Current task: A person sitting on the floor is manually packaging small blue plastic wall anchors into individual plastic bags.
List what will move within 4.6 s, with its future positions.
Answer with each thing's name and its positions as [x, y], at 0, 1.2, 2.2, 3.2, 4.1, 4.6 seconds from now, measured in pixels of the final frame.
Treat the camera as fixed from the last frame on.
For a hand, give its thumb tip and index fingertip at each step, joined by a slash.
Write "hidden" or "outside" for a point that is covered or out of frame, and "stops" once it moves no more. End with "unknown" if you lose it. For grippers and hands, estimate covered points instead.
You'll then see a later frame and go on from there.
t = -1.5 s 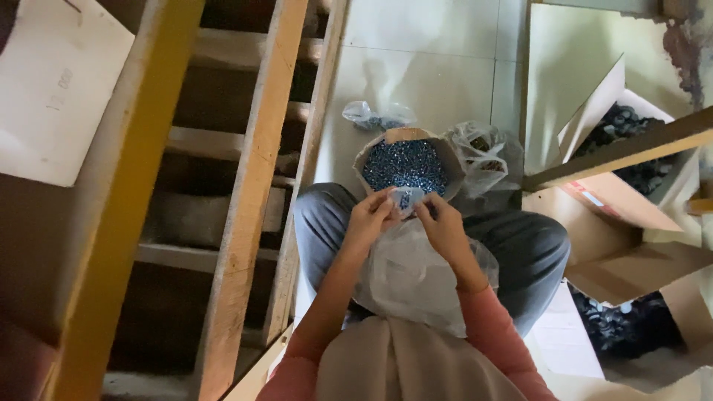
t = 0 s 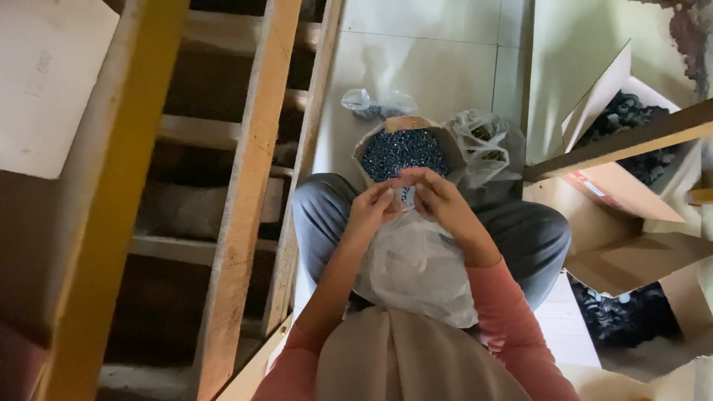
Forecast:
right hand: [419, 185]/[401, 175] [449, 168]/[409, 152] [427, 198]/[420, 176] [429, 166]/[425, 167] [413, 191]/[409, 185] [413, 196]/[401, 185]

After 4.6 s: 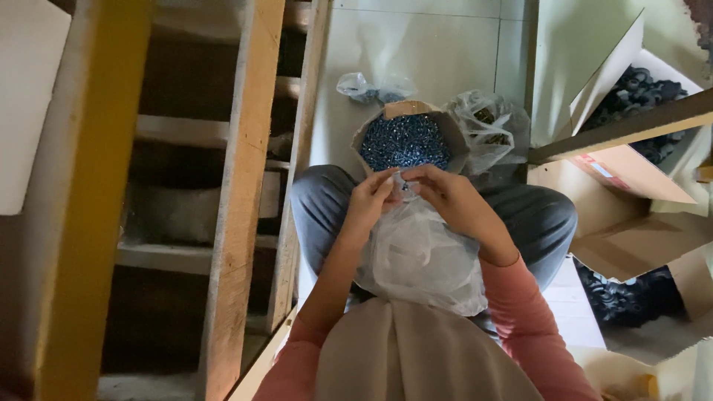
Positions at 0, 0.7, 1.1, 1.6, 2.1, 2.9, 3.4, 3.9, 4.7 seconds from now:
small clear plastic bag of blue anchors: [404, 187] [413, 172] [412, 41] [377, 72] [387, 69] stops
small clear plastic bag: hidden hidden hidden hidden hidden hidden hidden [471, 227] [443, 233]
left hand: [391, 179]/[395, 171] [397, 160]/[401, 154] [402, 14]/[403, 16] [363, 57]/[363, 60] [410, 183]/[411, 172] [394, 299]/[421, 305] [440, 301]/[440, 266] [399, 222]/[399, 224] [423, 231]/[419, 236]
right hand: [417, 188]/[405, 177] [429, 166]/[426, 161] [431, 13]/[433, 12] [391, 59]/[386, 52] [459, 192]/[449, 186] [461, 295]/[467, 278] [504, 298]/[506, 296] [544, 234]/[537, 212] [473, 226]/[463, 230]

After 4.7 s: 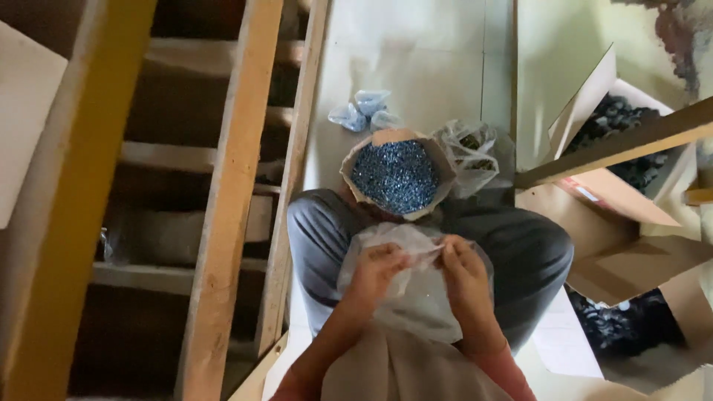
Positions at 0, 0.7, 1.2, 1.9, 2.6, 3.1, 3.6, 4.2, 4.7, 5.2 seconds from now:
small clear plastic bag: [421, 254] [367, 188] [373, 181] [366, 178] [386, 188] [395, 192] [394, 197] [398, 204] stops
handful of blue wall anchors: hidden hidden hidden [412, 183] [424, 181] [411, 192] [414, 203] [421, 202] stops
left hand: [403, 253]/[400, 257] [366, 201]/[374, 188] [355, 201]/[356, 174] [356, 189]/[346, 176] [371, 184]/[373, 178] [382, 192]/[386, 174] [379, 202]/[383, 183] [388, 207]/[392, 189] stops
right hand: [447, 247]/[438, 251] [393, 172]/[392, 159] [386, 209]/[391, 182] [405, 185]/[402, 178] [426, 170]/[422, 168] [411, 179]/[397, 173] [420, 190]/[413, 182] [401, 197]/[397, 187] [410, 196]/[411, 187] [427, 194]/[422, 181]

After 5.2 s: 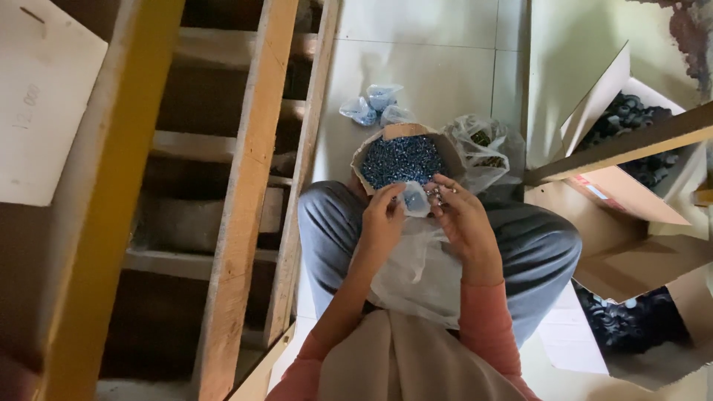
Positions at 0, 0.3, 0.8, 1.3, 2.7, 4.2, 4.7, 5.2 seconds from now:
left hand: [398, 204]/[403, 186] [402, 204]/[405, 187] [399, 202]/[404, 186] [402, 204]/[405, 186] [405, 204]/[409, 191] [406, 209]/[411, 192] [414, 210]/[418, 196] [411, 212]/[417, 194]
right hand: [441, 190]/[436, 177] [428, 194]/[421, 186] [438, 190]/[426, 187] [423, 200]/[423, 176] [423, 196]/[420, 206] [432, 203]/[429, 189] [423, 203]/[416, 198] [437, 200]/[433, 186]

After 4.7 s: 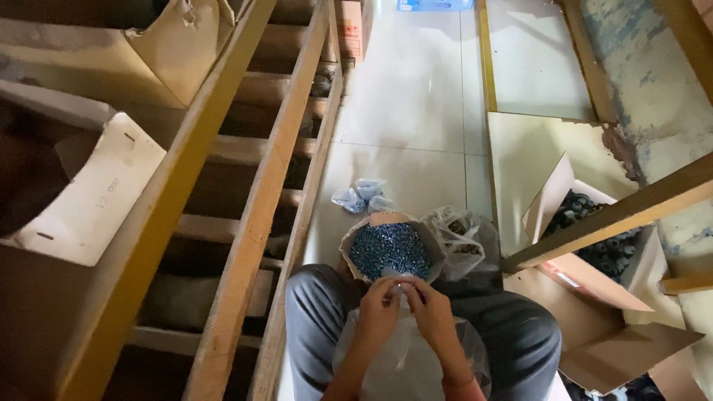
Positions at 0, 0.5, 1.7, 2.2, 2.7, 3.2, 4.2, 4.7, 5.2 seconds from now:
right hand: [407, 288]/[400, 283] [419, 285]/[416, 272] [409, 288]/[408, 266] [410, 272]/[410, 251] [395, 282]/[397, 275] [400, 285]/[399, 286] [415, 264]/[413, 259] [393, 283]/[392, 276] [412, 282]/[401, 273]

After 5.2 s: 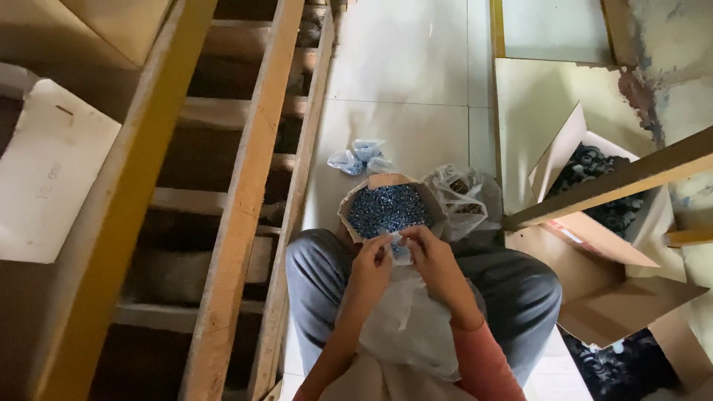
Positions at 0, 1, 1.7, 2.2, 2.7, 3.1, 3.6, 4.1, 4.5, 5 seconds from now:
small clear plastic bag: [399, 248] [397, 246] [379, 221] [384, 226] [390, 234] [391, 239] [392, 241] [398, 239] [415, 227] [419, 220]
left hand: [388, 252]/[391, 237] [384, 246]/[388, 234] [365, 229]/[367, 211] [372, 232]/[374, 215] [381, 239]/[380, 222] [381, 243]/[382, 225] [381, 246]/[385, 227] [386, 241]/[391, 221] [405, 219]/[408, 200] [408, 206]/[417, 184]
right hand: [412, 245]/[401, 235] [406, 243]/[388, 225] [391, 246]/[388, 228] [392, 236]/[386, 222] [421, 217]/[413, 219] [396, 232]/[395, 229] [399, 236]/[399, 227] [412, 227]/[402, 214] [423, 221]/[404, 205] [422, 221]/[406, 204]

